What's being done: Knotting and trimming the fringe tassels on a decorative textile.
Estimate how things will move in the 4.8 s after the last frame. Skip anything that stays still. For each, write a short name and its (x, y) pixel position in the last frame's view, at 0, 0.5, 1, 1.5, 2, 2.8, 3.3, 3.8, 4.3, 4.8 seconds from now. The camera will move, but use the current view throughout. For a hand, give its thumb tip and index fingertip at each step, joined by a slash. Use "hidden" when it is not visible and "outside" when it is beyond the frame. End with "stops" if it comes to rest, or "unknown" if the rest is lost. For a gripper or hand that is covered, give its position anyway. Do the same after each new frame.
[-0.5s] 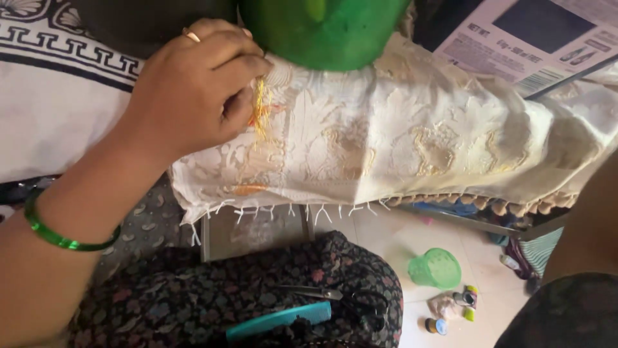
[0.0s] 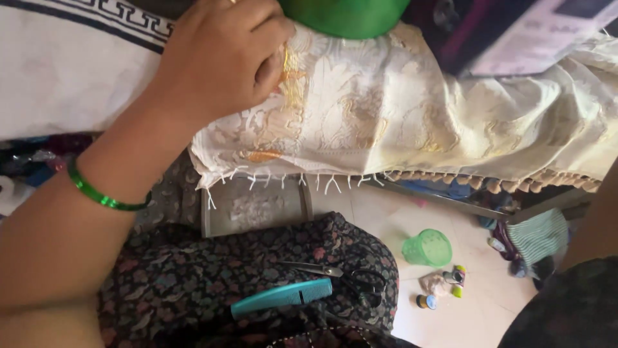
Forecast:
black-handled scissors: (334, 273) (334, 273) (356, 278) (367, 302) (347, 345) (347, 345) (347, 345) (347, 345) hidden hidden
turquoise comb: (282, 297) (282, 297) (282, 297) (308, 315) (290, 309) (418, 227) (388, 234) outside stops
cream textile with tassels: (377, 111) (379, 158) (404, 147) stops
left hand: (269, 50)/(276, 41) (234, 144)/(243, 136) (252, 311)/(263, 299) (263, 325)/(270, 314) (268, 313)/(266, 303) (266, 302)/(272, 303) (276, 301)/(282, 301) (331, 298)/(343, 275) (300, 283)/(294, 336) (305, 289)/(316, 257)

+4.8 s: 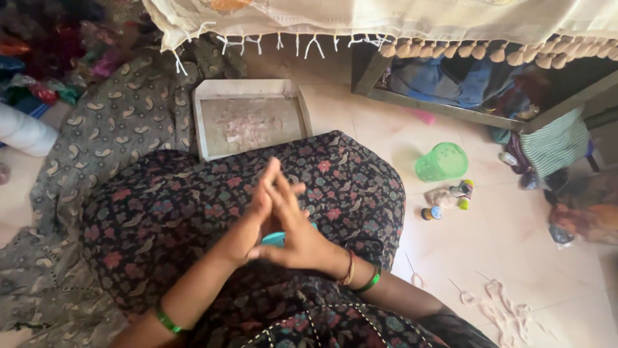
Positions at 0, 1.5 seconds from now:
left hand: (265, 195)/(283, 166) (272, 204)/(292, 186)
right hand: (252, 258)/(262, 183) (287, 231)/(285, 234)

